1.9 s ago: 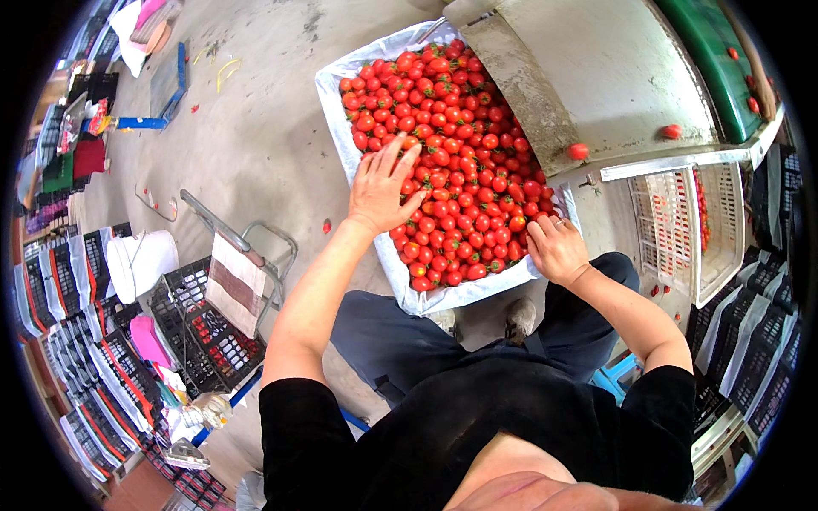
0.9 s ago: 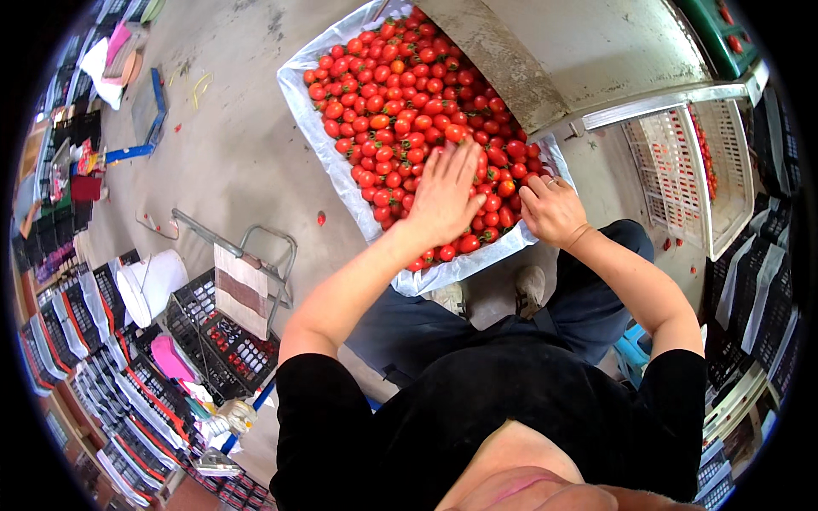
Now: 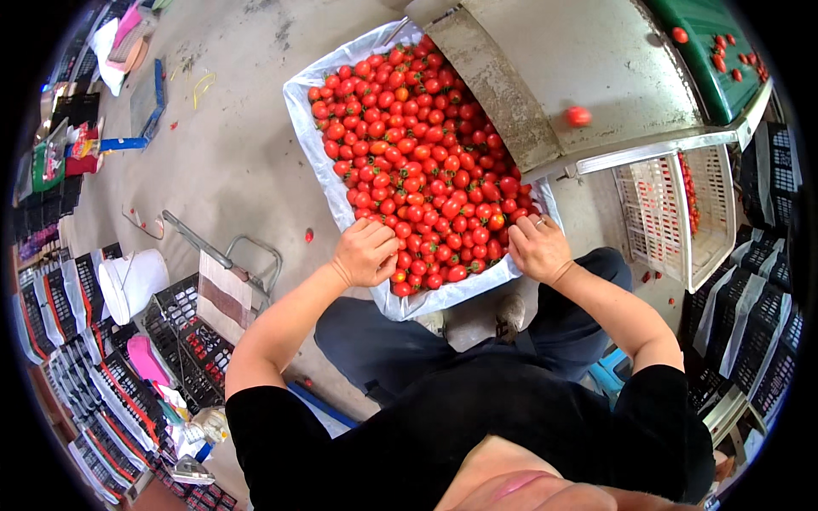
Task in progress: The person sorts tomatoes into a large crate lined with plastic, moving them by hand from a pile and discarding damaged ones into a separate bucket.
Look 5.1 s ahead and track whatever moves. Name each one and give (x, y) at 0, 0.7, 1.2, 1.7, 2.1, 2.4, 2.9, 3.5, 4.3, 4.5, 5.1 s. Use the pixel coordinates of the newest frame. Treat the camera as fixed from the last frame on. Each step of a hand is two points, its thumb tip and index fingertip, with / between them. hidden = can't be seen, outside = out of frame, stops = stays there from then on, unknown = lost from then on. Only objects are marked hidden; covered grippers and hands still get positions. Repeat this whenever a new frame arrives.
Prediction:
small red tomato: hidden hidden (456, 170) (635, 241) hidden hidden hidden hidden hidden hidden hidden
right hand: (514, 243)/(520, 239) (467, 161)/(465, 151) (448, 174)/(454, 158) (636, 246)/(636, 235) (512, 248)/(508, 231) (421, 213)/(407, 192) (558, 238)/(556, 225) (532, 215)/(547, 216) (529, 213)/(543, 210) (528, 213)/(542, 208) (536, 211)/(544, 207)

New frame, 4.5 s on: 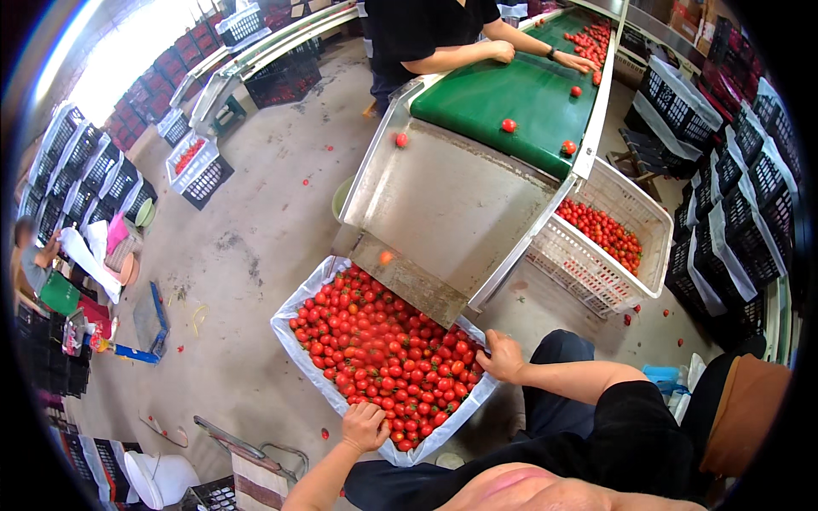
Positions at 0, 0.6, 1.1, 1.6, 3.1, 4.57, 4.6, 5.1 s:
left hand: (387, 423)/(384, 417) (388, 422)/(384, 419) (388, 423)/(383, 419) (388, 423)/(383, 420) (412, 415)/(410, 390) (374, 387)/(367, 362) (374, 387)/(367, 363) (381, 391)/(390, 361)
right hand: (480, 351)/(489, 342) (485, 347)/(490, 340) (485, 349)/(490, 343) (483, 350)/(488, 342) (495, 343)/(499, 333) (487, 351)/(495, 344) (489, 351)/(495, 343) (493, 347)/(497, 335)

